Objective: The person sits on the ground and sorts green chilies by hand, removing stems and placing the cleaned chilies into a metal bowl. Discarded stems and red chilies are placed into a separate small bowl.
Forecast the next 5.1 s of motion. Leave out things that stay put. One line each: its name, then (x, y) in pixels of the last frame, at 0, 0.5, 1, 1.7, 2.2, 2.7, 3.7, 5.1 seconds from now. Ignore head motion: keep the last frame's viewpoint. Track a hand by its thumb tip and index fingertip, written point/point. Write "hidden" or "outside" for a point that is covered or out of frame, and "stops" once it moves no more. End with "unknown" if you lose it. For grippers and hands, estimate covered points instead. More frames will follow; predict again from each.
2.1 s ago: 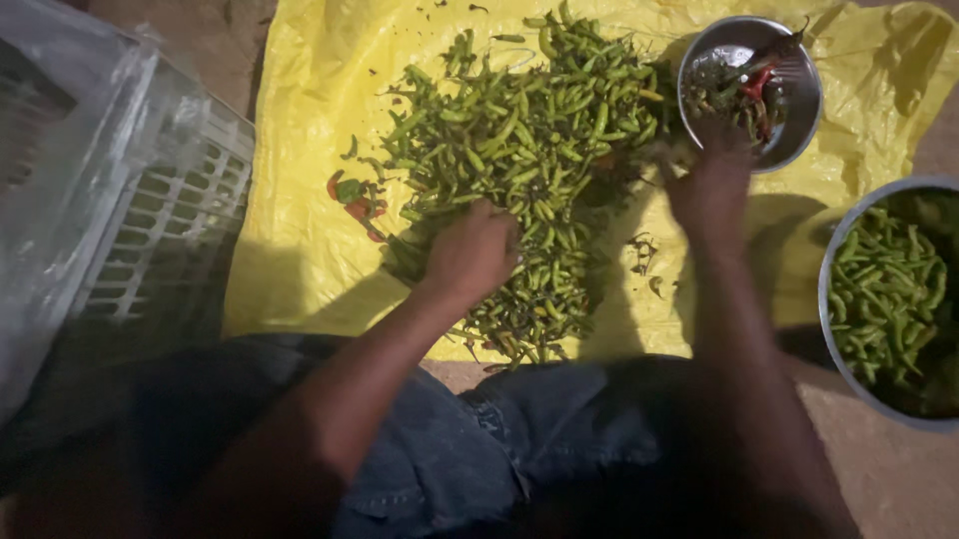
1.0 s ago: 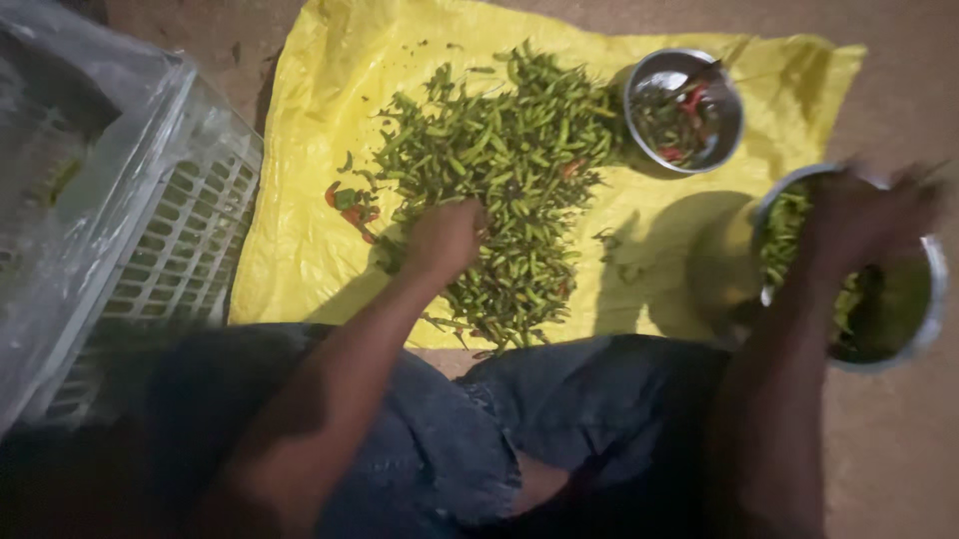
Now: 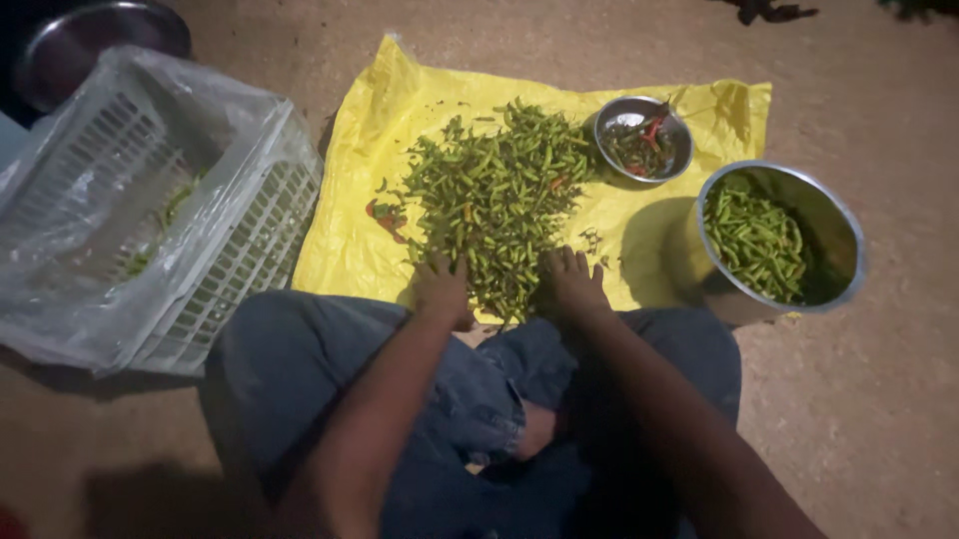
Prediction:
large handful of chilies and stems: (502, 274) (504, 272) (504, 269) (505, 225) (509, 186) hidden hidden hidden
left hand: (477, 327)/(463, 245) (489, 322)/(474, 234) (496, 314)/(476, 235) (503, 254)/(481, 209) (480, 195)/(457, 149) (484, 202)/(484, 185) (516, 237)/(516, 230) (507, 234)/(493, 229)
right hand: (525, 311)/(540, 248) (522, 320)/(534, 245) (516, 285)/(526, 231) (526, 252)/(533, 212) (565, 226)/(592, 176) (573, 220)/(574, 211) (540, 237)/(539, 228) (549, 256)/(554, 247)

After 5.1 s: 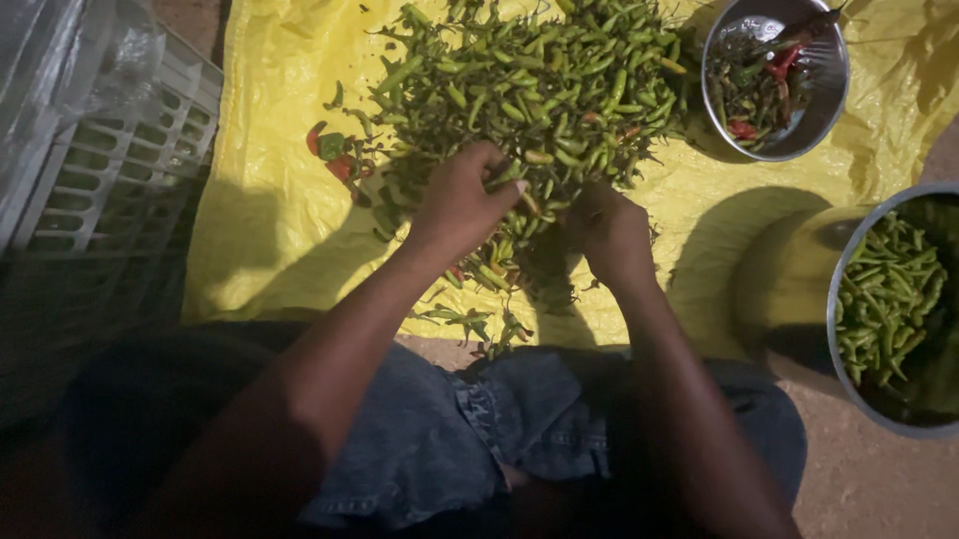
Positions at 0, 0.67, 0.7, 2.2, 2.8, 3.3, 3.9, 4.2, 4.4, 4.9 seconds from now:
small bunch of green chilies: (512, 178) (511, 212) (511, 211) (451, 140) (469, 159) (483, 172) (497, 181) (502, 183) (507, 197) (498, 203)
left hand: (520, 185)/(502, 171) (500, 223)/(496, 195) (503, 223)/(497, 196) (489, 163)/(481, 165) (436, 237)/(433, 233) (496, 193)/(492, 195) (518, 204)/(517, 205) (519, 208)/(514, 210) (520, 224)/(512, 224) (523, 231)/(510, 229)
right hand: (569, 213)/(578, 201) (585, 192)/(589, 187) (584, 192)/(590, 186) (577, 195)/(583, 205) (515, 263)/(521, 254) (491, 278)/(493, 264) (518, 224)/(522, 221) (524, 222)/(531, 216) (555, 200)/(551, 192) (534, 215)/(536, 216)

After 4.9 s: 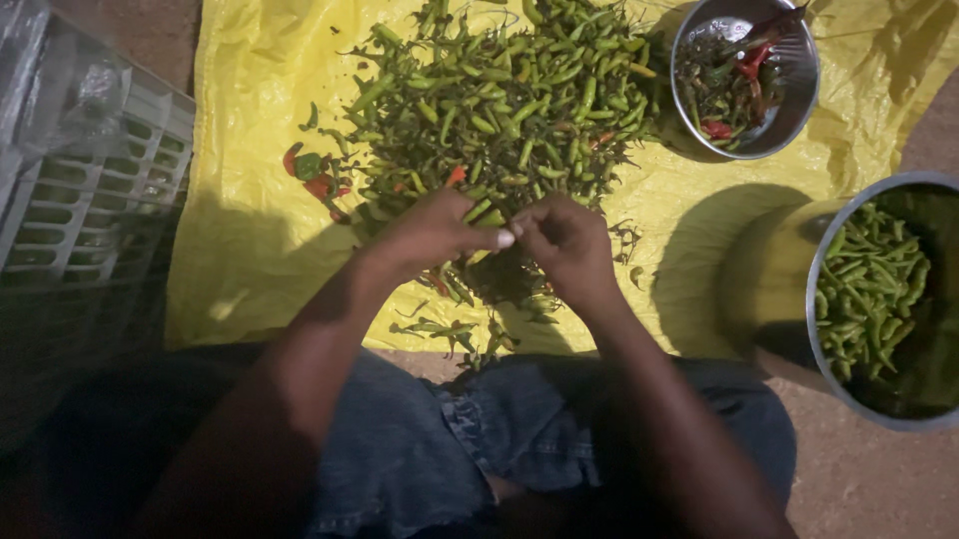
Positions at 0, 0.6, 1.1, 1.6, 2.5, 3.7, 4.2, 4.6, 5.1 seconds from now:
small bunch of green chilies: (482, 213) (492, 213) (466, 179) (464, 175) (482, 190) stops
left hand: (508, 239)/(497, 238) (509, 238)/(486, 237) (490, 200)/(488, 196) (490, 194)/(486, 188) (500, 213)/(481, 203) (502, 203)/(484, 194) (502, 208)/(485, 191) (501, 204)/(479, 195) (512, 199)/(512, 195)
right hand: (518, 223)/(520, 224) (577, 206)/(579, 187) (459, 360)/(444, 343) (441, 357)/(415, 318) (454, 341)/(434, 310) (523, 228)/(529, 214) (504, 227)/(514, 215) (540, 203)/(547, 200) (510, 223)/(516, 222)

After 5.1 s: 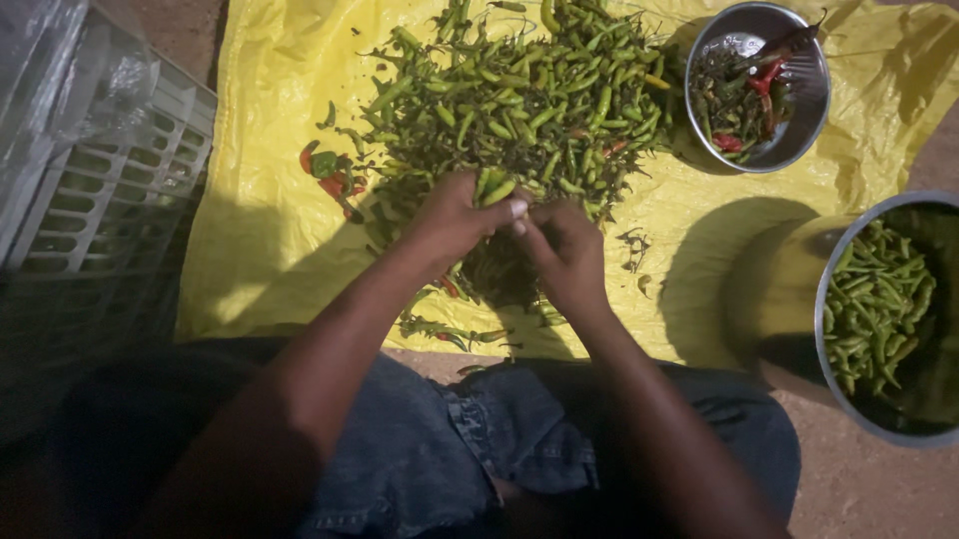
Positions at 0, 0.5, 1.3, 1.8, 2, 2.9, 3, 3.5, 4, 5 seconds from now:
small bunch of green chilies: (493, 187) (486, 181) (485, 196) (490, 202) (490, 197) (466, 173) (463, 172) (463, 165) (464, 173) (486, 196)
left hand: (521, 204)/(521, 200) (518, 202)/(515, 198) (516, 219)/(513, 220) (518, 223)/(513, 221) (517, 218)/(512, 222) (500, 186)/(503, 182) (497, 182)/(502, 168) (491, 165)/(510, 170) (488, 176)/(506, 171) (517, 210)/(516, 207)
right hand: (518, 227)/(525, 227) (520, 226)/(525, 216) (495, 241)/(500, 237) (535, 219)/(529, 214) (533, 219)/(530, 216) (594, 203)/(605, 190) (563, 218)/(567, 209) (517, 244)/(520, 234) (530, 241)/(534, 226) (504, 249)/(512, 244)

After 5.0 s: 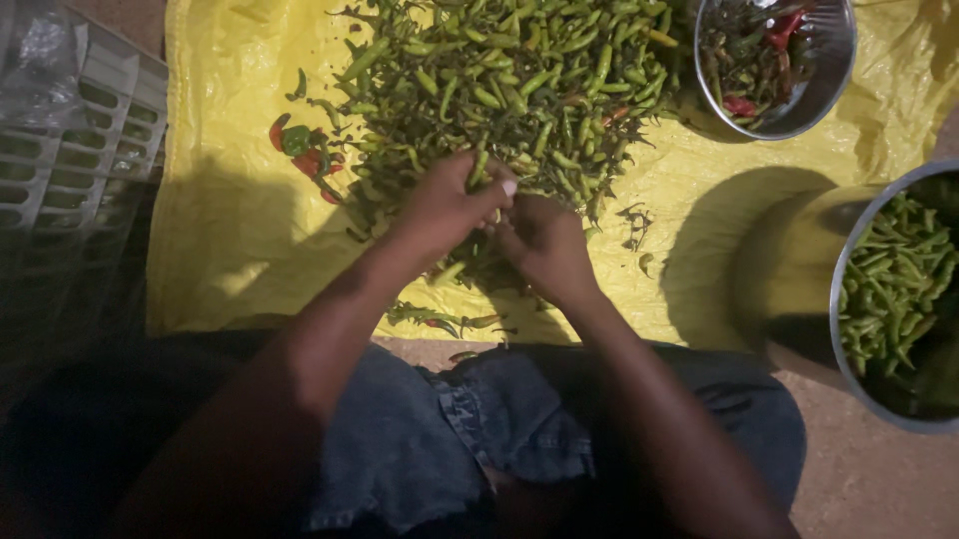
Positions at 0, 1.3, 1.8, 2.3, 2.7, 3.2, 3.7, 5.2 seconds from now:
small bunch of green chilies: (478, 171) (493, 202) (485, 197) (478, 194) (490, 208) (486, 199) (484, 201) (463, 179)
left hand: (511, 185)/(510, 181) (521, 208)/(515, 215) (511, 171)/(502, 199) (499, 163)/(506, 189) (523, 205)/(530, 208) (513, 197)/(527, 196) (516, 200)/(514, 202) (495, 163)/(489, 166)
right hand: (498, 227)/(507, 221) (529, 198)/(528, 199) (576, 170)/(583, 174) (566, 175)/(572, 169) (538, 192)/(543, 186) (553, 186)/(562, 177) (525, 204)/(530, 197) (531, 207)/(566, 146)

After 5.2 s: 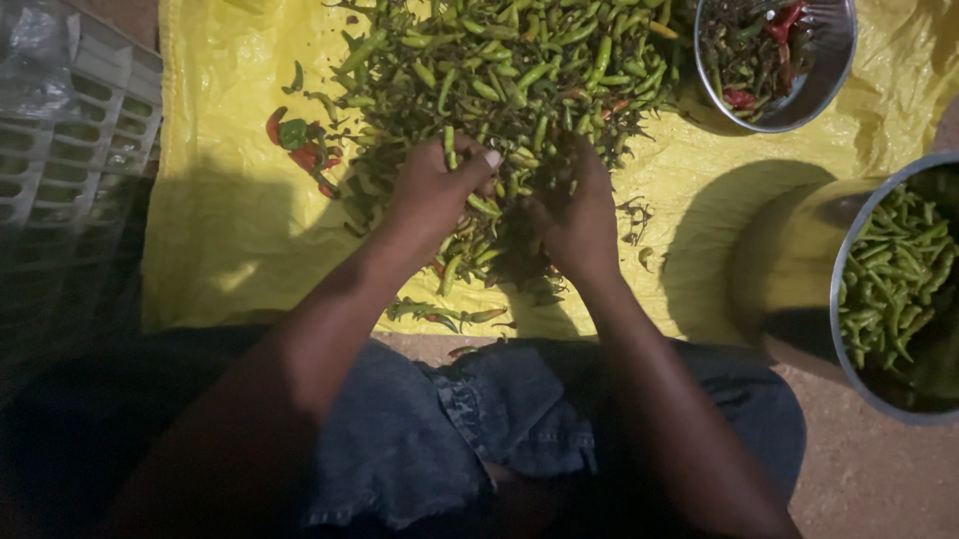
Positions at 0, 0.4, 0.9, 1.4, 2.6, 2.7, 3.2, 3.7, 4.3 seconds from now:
small bunch of green chilies: (462, 174) (467, 179) (476, 186) (480, 190) (474, 177) (476, 179) (478, 175) (474, 181) (482, 181)
yellow-orange chili: hidden (522, 203) (540, 187) (529, 200) (567, 182) (567, 181) (561, 196) (552, 188) (540, 177)
left hand: (493, 157)/(488, 161) (494, 169)/(493, 168) (506, 179)/(506, 181) (510, 191)/(502, 196) (501, 155)/(497, 158) (510, 160)/(504, 163) (494, 148)/(499, 162) (521, 166)/(511, 160) (533, 185)/(521, 177)
right hand: (530, 202)/(565, 140) (525, 210)/(540, 186) (530, 193)/(530, 186) (525, 207)/(523, 202) (542, 184)/(547, 172) (541, 187)/(545, 175) (567, 170)/(556, 156) (560, 173)/(552, 162) (558, 179)/(556, 178)

